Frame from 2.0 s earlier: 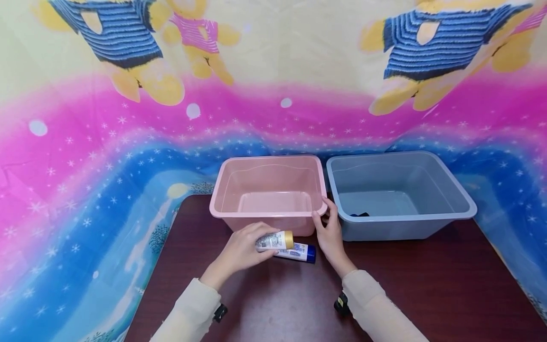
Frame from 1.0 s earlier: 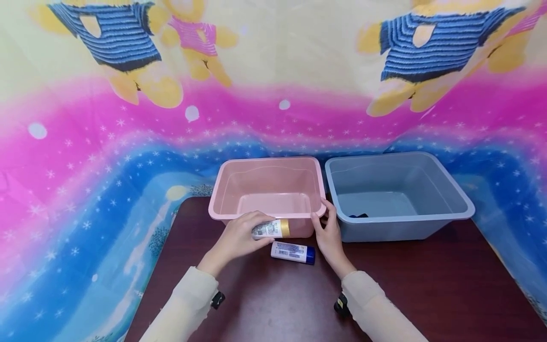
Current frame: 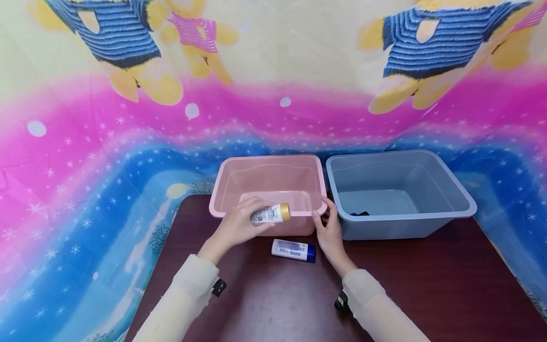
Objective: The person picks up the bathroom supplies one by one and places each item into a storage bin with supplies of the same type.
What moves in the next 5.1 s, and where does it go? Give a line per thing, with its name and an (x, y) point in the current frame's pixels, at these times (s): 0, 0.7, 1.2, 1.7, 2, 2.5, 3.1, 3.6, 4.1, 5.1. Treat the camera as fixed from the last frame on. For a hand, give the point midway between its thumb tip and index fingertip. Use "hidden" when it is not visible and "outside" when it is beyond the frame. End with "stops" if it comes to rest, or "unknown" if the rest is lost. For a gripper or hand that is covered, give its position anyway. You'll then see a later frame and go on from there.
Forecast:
small white bottle with gold cap: (270, 215) (272, 201) (273, 197) (269, 193) (269, 193) (269, 193) (273, 193) (278, 192) stops
left hand: (276, 216) (279, 202) (279, 197) (275, 194) (275, 194) (276, 193) (279, 193) (284, 194) stops

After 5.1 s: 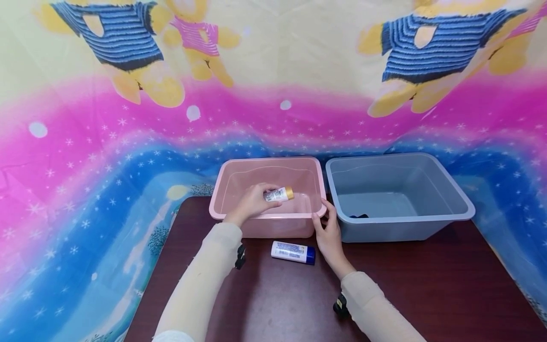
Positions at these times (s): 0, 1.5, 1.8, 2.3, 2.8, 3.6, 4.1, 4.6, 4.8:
small white bottle with gold cap: (279, 195) (280, 207) stops
left hand: (283, 197) (288, 196) (288, 199) (289, 205) (290, 212) (292, 227) (293, 233) (293, 240) (294, 243)

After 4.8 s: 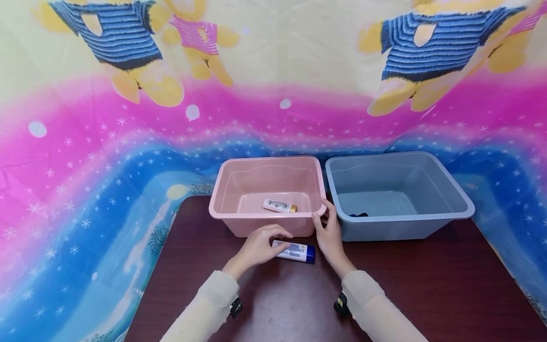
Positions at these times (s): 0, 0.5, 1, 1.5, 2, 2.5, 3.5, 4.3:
left hand: (294, 242) (293, 246) (292, 248) (291, 247) (293, 248) (297, 247) (299, 252) (300, 253)

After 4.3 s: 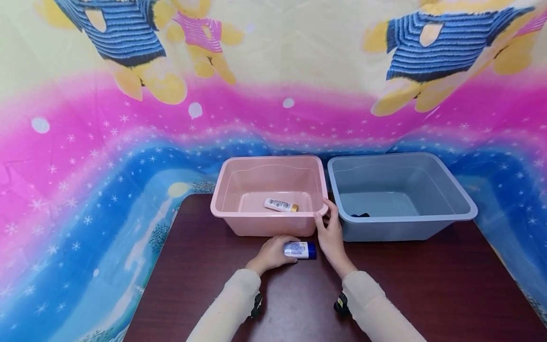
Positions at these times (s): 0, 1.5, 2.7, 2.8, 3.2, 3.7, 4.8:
white bottle with blue cap: (297, 250) (296, 252) (290, 253) (289, 253) (287, 252) (284, 252) (282, 237)
left hand: (301, 252) (301, 253) (293, 255) (293, 255) (290, 254) (287, 253) (285, 238)

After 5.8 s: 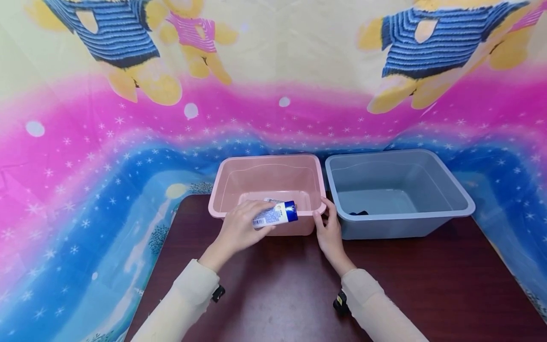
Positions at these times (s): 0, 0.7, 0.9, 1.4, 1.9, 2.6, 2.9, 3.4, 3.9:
white bottle with blue cap: (275, 215) (268, 202) (267, 198) (266, 194) (265, 190) (267, 187) (266, 185) (262, 184) (260, 184)
left hand: (277, 217) (271, 203) (270, 201) (268, 196) (269, 191) (270, 188) (268, 187) (264, 186) (262, 186)

